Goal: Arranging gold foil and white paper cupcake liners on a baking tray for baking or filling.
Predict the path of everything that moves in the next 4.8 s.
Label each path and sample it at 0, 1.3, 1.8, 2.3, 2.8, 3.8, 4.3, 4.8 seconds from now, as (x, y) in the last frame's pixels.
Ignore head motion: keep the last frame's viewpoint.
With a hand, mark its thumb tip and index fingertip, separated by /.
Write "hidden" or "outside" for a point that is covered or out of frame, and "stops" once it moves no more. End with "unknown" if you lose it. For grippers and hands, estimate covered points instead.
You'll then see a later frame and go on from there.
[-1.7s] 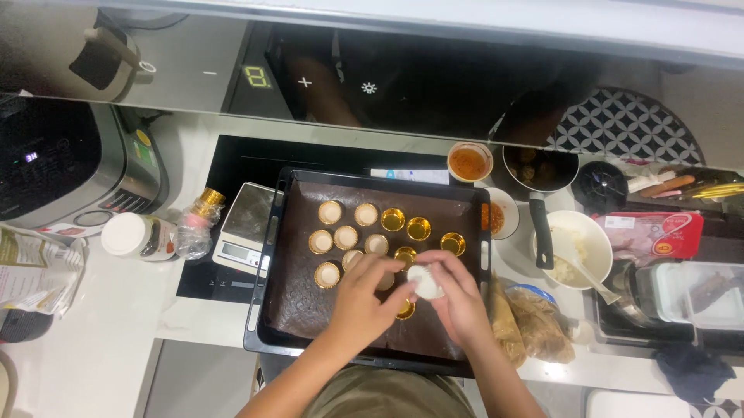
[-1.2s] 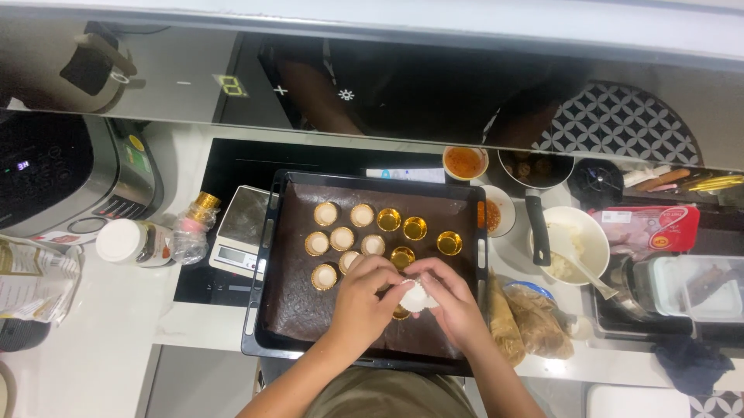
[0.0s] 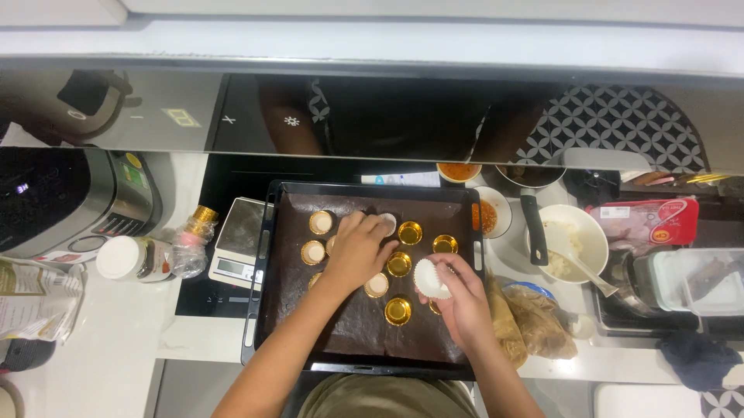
stack of white paper liners: (431, 278) (425, 277) (425, 281) (437, 279) (437, 279) (461, 267) (442, 267) (426, 271)
left hand: (395, 245)/(391, 230) (421, 269)/(410, 265) (417, 270)/(411, 269) (430, 268)/(419, 266) (429, 268)/(427, 267) (414, 254)/(408, 242) (436, 258)/(424, 248) (418, 263)/(411, 264)
right hand: (443, 266)/(430, 260) (437, 264)/(422, 258) (438, 268)/(422, 264) (446, 268)/(432, 262) (451, 266)/(437, 259) (480, 256)/(465, 252) (457, 252)/(443, 249) (440, 260)/(427, 251)

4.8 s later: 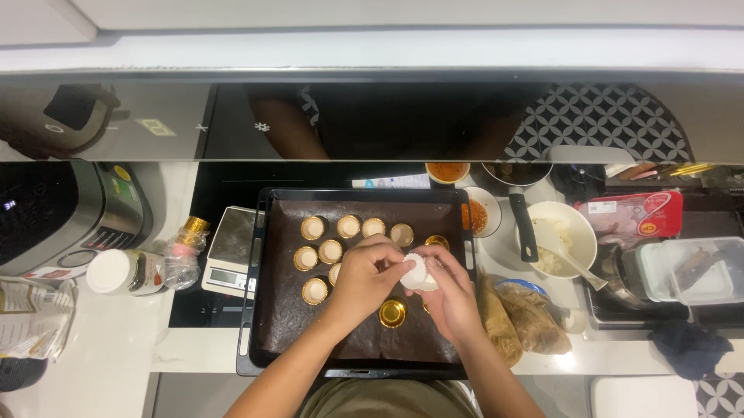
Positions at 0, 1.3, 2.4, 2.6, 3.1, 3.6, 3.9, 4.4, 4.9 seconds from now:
stack of white paper liners: (418, 273) (444, 266) (458, 284) (452, 286) (424, 305) (421, 303) (420, 305) (424, 303) (485, 268)
left hand: (410, 265)/(403, 267) (407, 285)/(396, 273) (408, 353)/(397, 327) (411, 349)/(400, 326) (414, 303)/(401, 300) (411, 301)/(403, 296) (411, 302)/(403, 298) (414, 297)/(412, 290) (418, 272)/(406, 274)
right hand: (432, 261)/(418, 253) (461, 255)/(446, 249) (473, 265)/(450, 262) (471, 264)/(442, 264) (434, 284)/(409, 275) (435, 283)/(406, 278) (436, 282)/(406, 280) (433, 278)/(408, 281) (506, 254)/(481, 252)

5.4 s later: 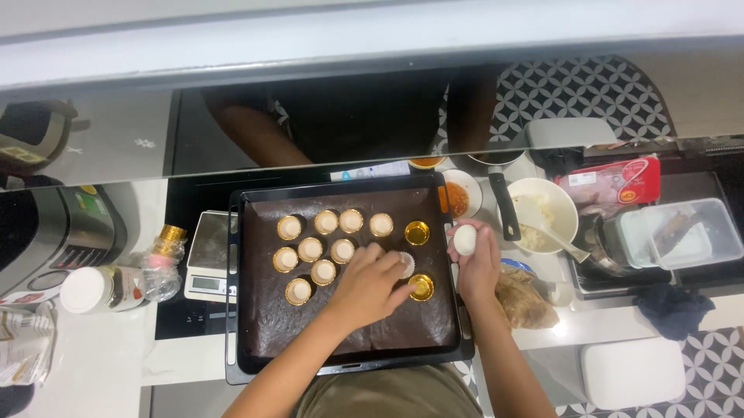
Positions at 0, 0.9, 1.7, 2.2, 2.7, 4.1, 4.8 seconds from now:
stack of white paper liners: (465, 240) (419, 278) (456, 242) (470, 246) (430, 269) (462, 252) (459, 254)
left hand: (411, 282)/(401, 266) (412, 267)/(404, 263) (404, 221)/(395, 212) (424, 250)/(414, 233) (432, 263)/(420, 251) (410, 270)/(398, 271) (433, 315)/(423, 293)
right hand: (487, 227)/(462, 221) (429, 255)/(408, 246) (479, 226)/(456, 221) (492, 232)/(470, 226) (445, 247)/(427, 234) (482, 233)/(464, 226) (479, 234)/(459, 228)

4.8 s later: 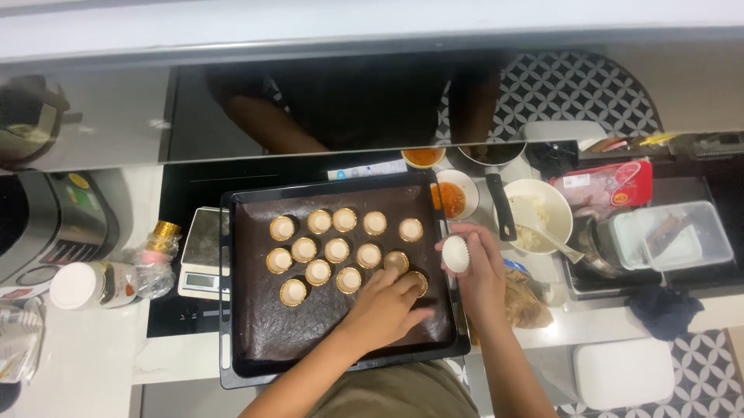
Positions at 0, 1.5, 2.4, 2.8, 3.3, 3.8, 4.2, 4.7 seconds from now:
stack of white paper liners: (456, 253) (178, 319) stops
stack of gold foil and pink liners: (162, 242) (154, 216) (253, 296) (295, 326) (271, 358) (284, 309) (286, 339) (336, 315)
clear plastic wrapper: (153, 279) hidden (173, 223) stops
gold foil liner: hidden hidden hidden hidden (247, 352) (269, 310) stops
left hand: (429, 315)/(419, 293) (155, 235)/(137, 215) (107, 258)/(104, 246) (275, 355)/(256, 304) (256, 366)/(253, 338) (272, 328)/(267, 310) (302, 361)/(283, 316) (314, 332)/(301, 314)
right hand: (475, 234)/(455, 228) (349, 287)/(338, 279) (270, 304)/(269, 269) (310, 339)/(313, 296) (288, 364)/(291, 336) (295, 312)/(298, 290) (308, 348)/(307, 315) (342, 326)/(349, 293)

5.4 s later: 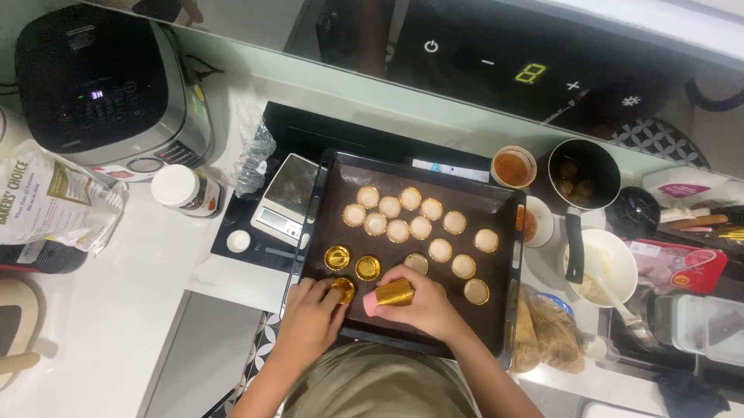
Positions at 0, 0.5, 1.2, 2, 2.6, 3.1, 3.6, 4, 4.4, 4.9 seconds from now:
stack of gold foil and pink liners: (388, 296) (392, 287) (415, 295) (425, 294) (429, 291) (467, 298) (453, 327) (460, 309) (464, 300) (455, 291)
left hand: (346, 308)/(343, 293) (378, 313)/(376, 275) (406, 322)/(400, 284) (394, 278)/(389, 261) (415, 315)/(420, 279) (406, 328)/(399, 308) (417, 252)/(422, 236) (427, 245)/(423, 234) (409, 251)/(430, 242) (417, 258)/(426, 249)
right hand: (379, 313)/(386, 287) (380, 306)/(383, 279) (405, 314)/(408, 285) (416, 308)/(414, 286) (418, 306)/(423, 282) (452, 315)/(458, 293) (444, 346)/(443, 322) (449, 324)/(454, 302) (450, 315)/(459, 293) (441, 306)/(450, 284)

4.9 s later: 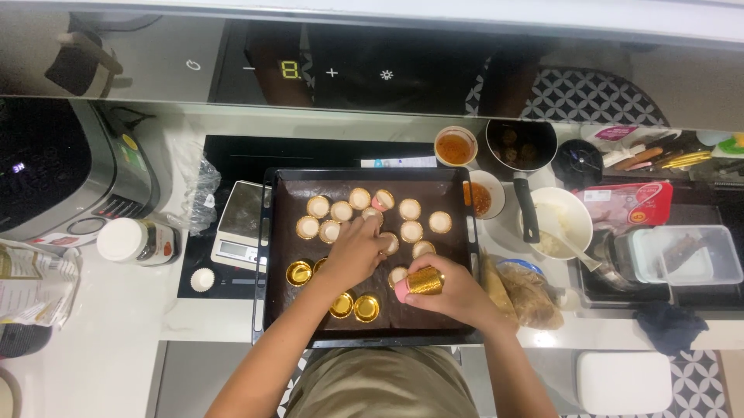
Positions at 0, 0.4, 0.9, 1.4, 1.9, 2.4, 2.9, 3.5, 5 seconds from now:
stack of white paper liners: (202, 280) (202, 280) (202, 280) (202, 280) (202, 280) (202, 280) (202, 280) (202, 280) (348, 297)
stack of gold foil and pink liners: (420, 283) (418, 272) (407, 281) (410, 285) (418, 294) (439, 311) (445, 299) (407, 307) (161, 255)
gold foil liner: hidden hidden (372, 284) (373, 264) (373, 264) (373, 264) (384, 269) (378, 276) hidden
left hand: (381, 258)/(387, 247) (395, 288)/(405, 248) (373, 304)/(367, 292) (405, 306)/(396, 273) (407, 317)/(412, 275) (401, 333)/(399, 308) (386, 287)/(382, 275) (374, 338)/(376, 294) (334, 291)/(331, 286)
right hand: (408, 301)/(414, 277) (407, 286)/(413, 261) (396, 296)/(398, 274) (401, 303)/(402, 278) (405, 314)/(408, 287) (428, 319)/(425, 305) (430, 308)/(437, 289) (392, 317)/(411, 277) (352, 281)/(339, 271)

